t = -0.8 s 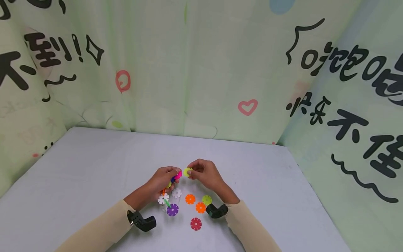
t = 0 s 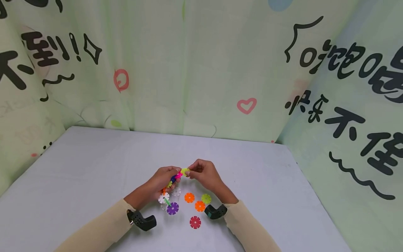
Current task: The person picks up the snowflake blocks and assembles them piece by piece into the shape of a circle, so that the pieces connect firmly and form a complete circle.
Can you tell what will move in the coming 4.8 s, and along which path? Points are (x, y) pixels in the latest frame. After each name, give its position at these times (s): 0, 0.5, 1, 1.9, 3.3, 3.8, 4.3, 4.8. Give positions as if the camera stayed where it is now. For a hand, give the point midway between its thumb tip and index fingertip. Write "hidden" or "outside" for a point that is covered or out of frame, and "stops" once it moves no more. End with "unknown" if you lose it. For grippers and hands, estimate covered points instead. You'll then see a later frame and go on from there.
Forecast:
yellow snowflake block: (185, 172) (185, 171) (185, 171) (175, 168) hidden hidden hidden (172, 175)
orange snowflake block: (190, 198) (190, 198) (190, 198) (189, 196) (189, 168) (187, 170) (187, 168) (177, 169)
right hand: (193, 170) (193, 171) (195, 176) (194, 195) (196, 164) (195, 167) (194, 166) (195, 181)

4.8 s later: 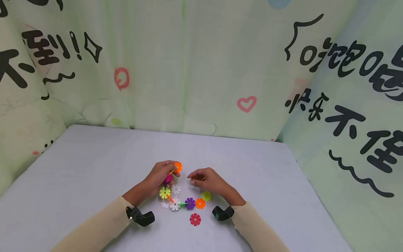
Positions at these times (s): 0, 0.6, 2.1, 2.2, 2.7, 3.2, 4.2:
orange snowflake block: (178, 167) (174, 169) (182, 166) (182, 166) (180, 166) (181, 165) (169, 170)
white snowflake block: (176, 189) (177, 190) (192, 163) (191, 164) (189, 166) (187, 165) hidden
right hand: (195, 179) (182, 188) (198, 161) (198, 161) (195, 165) (194, 165) (202, 192)

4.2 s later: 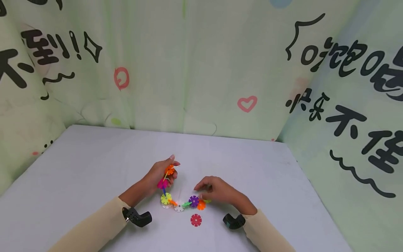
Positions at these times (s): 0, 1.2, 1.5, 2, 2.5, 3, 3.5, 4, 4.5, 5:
orange snowflake block: (201, 204) (199, 189) (196, 180) (192, 169) (189, 167) (188, 168) (187, 167) (186, 166) (181, 167) (180, 170)
left hand: (184, 160) (185, 167) (187, 168) (190, 170) (190, 170) (190, 171) (192, 169) (191, 166) stops
right hand: (203, 192) (204, 187) (202, 177) (198, 166) (195, 164) (195, 166) (194, 164) (200, 167) (207, 181) (211, 188)

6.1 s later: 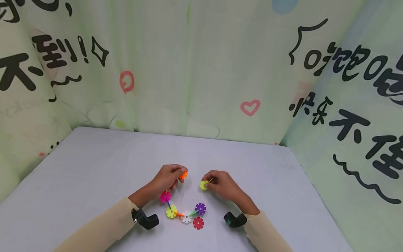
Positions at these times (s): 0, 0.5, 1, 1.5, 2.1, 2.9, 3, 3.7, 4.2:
multicolored snowflake block chain: (171, 209) (172, 208) (173, 210) (174, 211) (172, 209) (164, 209) (161, 210) (153, 211) (153, 213)
yellow snowflake block: hidden hidden hidden (170, 193) (165, 192) (158, 190) (156, 190) (149, 192) (150, 194)
orange snowflake block: (183, 174) (184, 173) (186, 175) (186, 176) (184, 175) (177, 174) (174, 174) (166, 174) (164, 174)
yellow snowflake block: (204, 185) (200, 180) (196, 175) (193, 175) (189, 173) (184, 173) (181, 173) (172, 173) (171, 174)
left hand: (192, 169) (194, 169) (195, 170) (194, 171) (194, 169) (187, 168) (184, 168) (175, 168) (174, 167)
right hand: (209, 182) (205, 176) (202, 172) (201, 173) (197, 173) (191, 188) (187, 190) (175, 202) (177, 204)

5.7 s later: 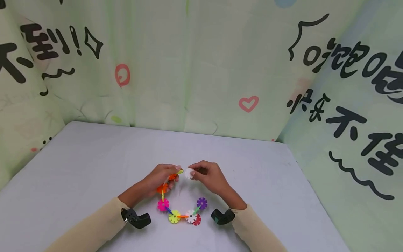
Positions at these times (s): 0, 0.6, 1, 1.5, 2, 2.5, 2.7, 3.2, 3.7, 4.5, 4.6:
multicolored snowflake block chain: (169, 211) (172, 211) (176, 212) (176, 212) (176, 200) (174, 198) (174, 198) (175, 199) (175, 200) stops
white snowflake block: hidden hidden hidden (171, 182) hidden hidden hidden hidden hidden (160, 183) (161, 184)
orange snowflake block: (173, 177) (175, 178) (177, 179) (176, 178) (170, 170) (162, 172) (161, 173) (161, 175) (162, 176) stops
yellow snowflake block: (180, 172) (182, 171) (182, 172) (183, 173) hidden hidden hidden (164, 167) (166, 168) (169, 168) (169, 169)
white snowflake block: (189, 173) (188, 171) (188, 173) (189, 172) (179, 160) (169, 160) (169, 160) (169, 162) (171, 164) (174, 165) (174, 165)
red snowflake block: (196, 219) (196, 219) (196, 219) (196, 219) (196, 219) (196, 219) (196, 219) (196, 217) (197, 215) (195, 196) (195, 194)
left hand: (187, 170) (191, 170) (191, 172) (190, 169) (185, 160) (177, 156) (177, 157) (177, 159) (179, 160) (182, 162) (182, 163)
right hand: (196, 170) (196, 169) (195, 169) (195, 168) (205, 169) (206, 182) (201, 202) (199, 216) (200, 215) (201, 194) (200, 191)

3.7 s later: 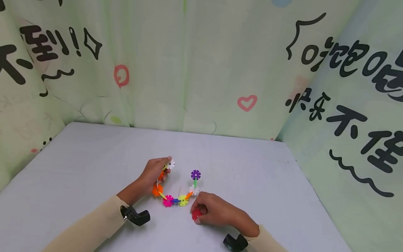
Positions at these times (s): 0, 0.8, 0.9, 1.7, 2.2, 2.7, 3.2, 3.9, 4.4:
multicolored snowflake block chain: (175, 200) (176, 202) (176, 203) (177, 206) (178, 209) (179, 211) (179, 206) (181, 189) (181, 195)
yellow snowflake block: (162, 196) (163, 196) (164, 197) (165, 200) (166, 201) (168, 203) (168, 198) (170, 186) (171, 191)
orange snowflake block: (157, 190) (158, 191) (159, 192) (160, 193) (162, 194) (164, 196) (164, 191) (164, 181) (165, 186)
orange snowflake block: (162, 176) (164, 177) (164, 178) (166, 179) (169, 181) (171, 182) (170, 178) (166, 167) (170, 172)
yellow snowflake block: (166, 168) (168, 169) (169, 169) (171, 171) (174, 172) hidden hidden hidden hidden
white snowflake block: (171, 164) (173, 165) (174, 165) (176, 167) (178, 169) (179, 171) (177, 167) (168, 155) (174, 162)
red snowflake block: (197, 215) (194, 195) (194, 193) (190, 175) (187, 170) (186, 169) (185, 165) (175, 152) (182, 160)
left hand: (178, 160) (181, 162) (182, 163) (184, 165) (187, 165) (188, 166) (186, 161) (176, 150) (182, 154)
right hand: (199, 215) (201, 193) (200, 190) (196, 175) (194, 170) (192, 170) (195, 166) (201, 159) (199, 162)

